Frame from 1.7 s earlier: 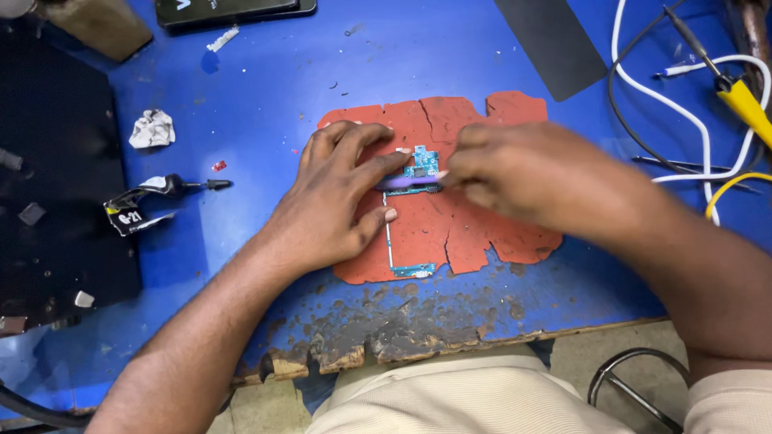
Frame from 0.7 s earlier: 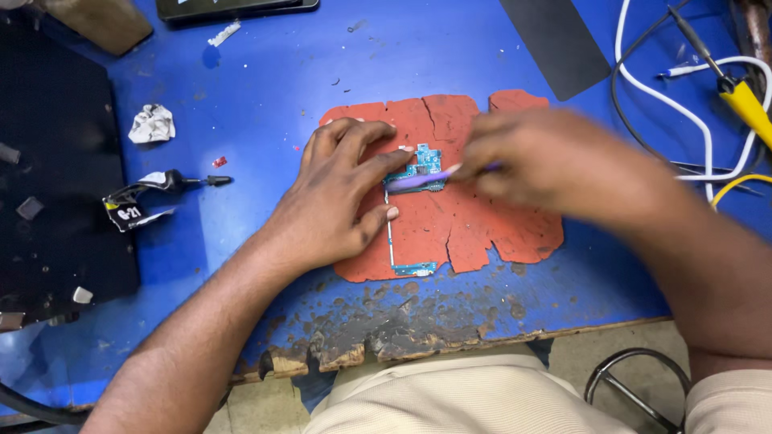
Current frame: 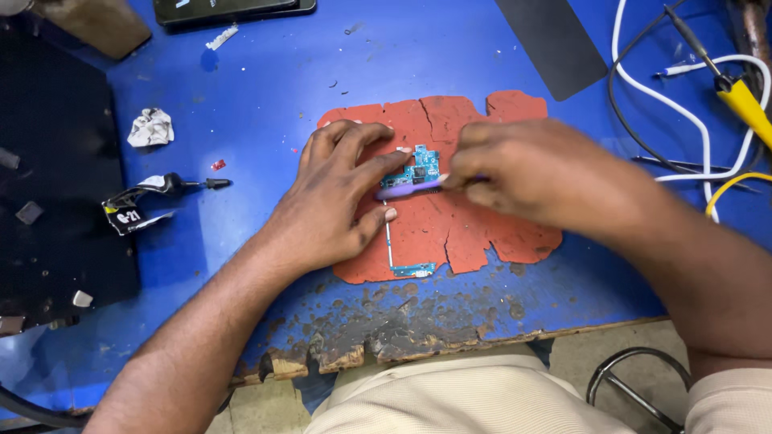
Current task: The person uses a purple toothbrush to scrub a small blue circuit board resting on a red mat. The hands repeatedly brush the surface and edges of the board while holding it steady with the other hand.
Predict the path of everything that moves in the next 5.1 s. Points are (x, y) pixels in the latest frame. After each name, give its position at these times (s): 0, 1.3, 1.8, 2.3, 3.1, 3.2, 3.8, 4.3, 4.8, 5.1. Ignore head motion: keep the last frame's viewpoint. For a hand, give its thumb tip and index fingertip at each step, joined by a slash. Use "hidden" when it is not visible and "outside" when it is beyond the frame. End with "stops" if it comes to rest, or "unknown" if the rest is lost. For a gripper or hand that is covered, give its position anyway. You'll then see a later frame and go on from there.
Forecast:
purple toothbrush: (425, 186) (447, 170) (428, 182) (456, 171) (441, 172) (432, 178) (441, 174) (445, 173) (440, 172) (448, 168)
right hand: (471, 193)/(454, 181) (487, 186)/(476, 172) (476, 192)/(465, 176) (490, 184)/(473, 168) (491, 185)/(479, 174) (489, 189)/(474, 174) (480, 187)/(467, 175) (487, 188)/(475, 177) (487, 184)/(472, 170) (487, 178)/(473, 166)

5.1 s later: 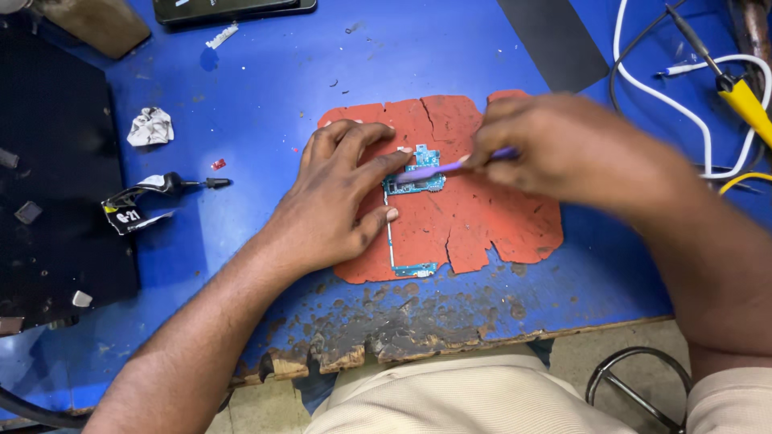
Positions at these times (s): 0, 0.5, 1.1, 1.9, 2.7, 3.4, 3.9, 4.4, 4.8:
purple toothbrush: (448, 168) (448, 168) (448, 156) (473, 149) (461, 153) (446, 153) (466, 147) (443, 156) (454, 157)
right hand: (487, 178)/(473, 166) (484, 181)/(468, 167) (502, 168)/(490, 155) (513, 166)/(495, 151) (509, 161)/(494, 146) (500, 160)/(487, 145) (503, 161)/(490, 147) (490, 163)/(480, 147) (498, 170)/(484, 155)

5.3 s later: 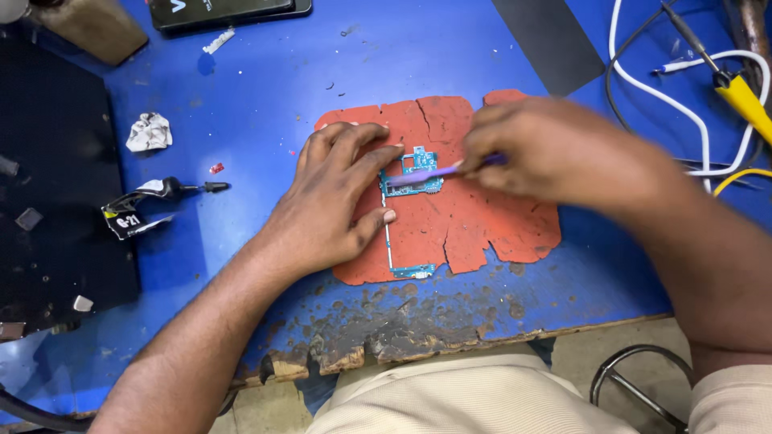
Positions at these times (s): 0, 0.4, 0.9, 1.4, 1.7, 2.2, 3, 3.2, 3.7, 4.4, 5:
purple toothbrush: (438, 174) (428, 181) (449, 177) (414, 181) (419, 173) (440, 171) (417, 184) (447, 172) (420, 187) (427, 185) (413, 182)
right hand: (485, 183)/(470, 169) (480, 189)/(462, 176) (487, 192)/(466, 177) (469, 190)/(451, 179) (483, 185)/(464, 178) (484, 185)/(462, 174) (484, 192)/(464, 182) (489, 186)/(470, 173) (475, 190)/(456, 179) (479, 196)/(460, 183) (469, 190)/(452, 179)

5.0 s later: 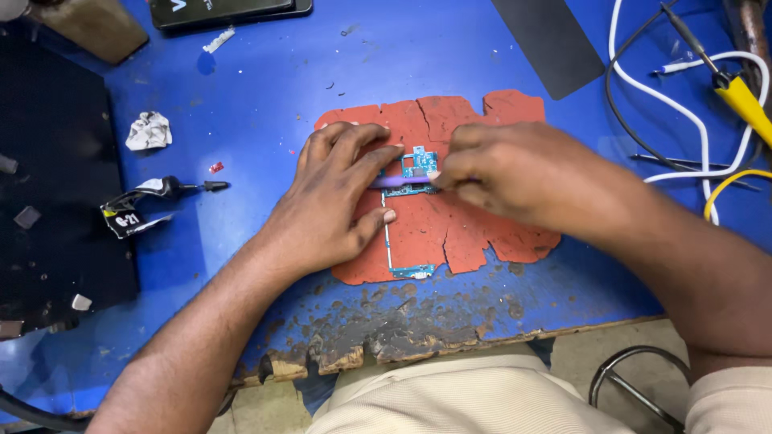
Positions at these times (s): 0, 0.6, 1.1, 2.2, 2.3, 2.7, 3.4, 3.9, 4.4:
purple toothbrush: (414, 180) (417, 182) (435, 171) (456, 175) (445, 176) (431, 173) (442, 168) (468, 155) (443, 159)
right hand: (470, 188)/(452, 176) (469, 192)/(449, 183) (479, 186)/(460, 174) (486, 189)/(470, 174) (482, 188)/(467, 172) (486, 176)/(472, 162) (501, 169)/(487, 158) (501, 166)/(488, 154) (493, 169)/(478, 155)

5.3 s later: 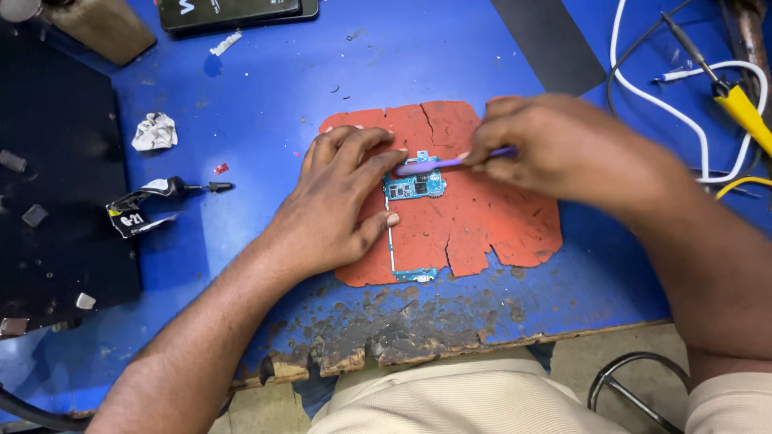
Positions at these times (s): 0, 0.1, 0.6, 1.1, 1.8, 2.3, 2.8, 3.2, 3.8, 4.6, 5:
purple toothbrush: (446, 163) (446, 163) (458, 159) (453, 162) (454, 177) (431, 188) (446, 184) (431, 194) (444, 193) (448, 165) (438, 177)
right hand: (495, 172)/(483, 158) (495, 174)/(480, 162) (499, 171)/(483, 158) (504, 171)/(487, 161) (500, 192)/(484, 177) (482, 200)/(462, 184) (487, 203)/(465, 188) (488, 203)/(467, 189) (479, 208)/(463, 191) (495, 179)/(482, 155) (483, 187)/(466, 173)

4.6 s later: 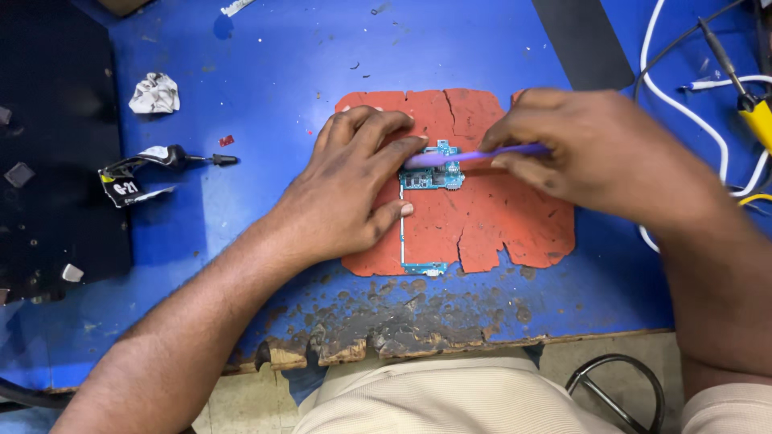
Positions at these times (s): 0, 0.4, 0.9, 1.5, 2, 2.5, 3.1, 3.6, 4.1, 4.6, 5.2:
purple toothbrush: (468, 156) (457, 167) (464, 166) (450, 175) (477, 169) (445, 186) (477, 163) (445, 176) (470, 166) (444, 180) (453, 176)
right hand: (515, 174)/(505, 148) (504, 181)/(487, 165) (505, 182)/(494, 167) (503, 191)/(490, 172) (506, 188)/(495, 171) (497, 195)/(482, 180) (503, 183)/(499, 167) (496, 192)/(483, 174) (503, 186)/(496, 169) (503, 190)/(483, 178) (503, 190)/(486, 173)

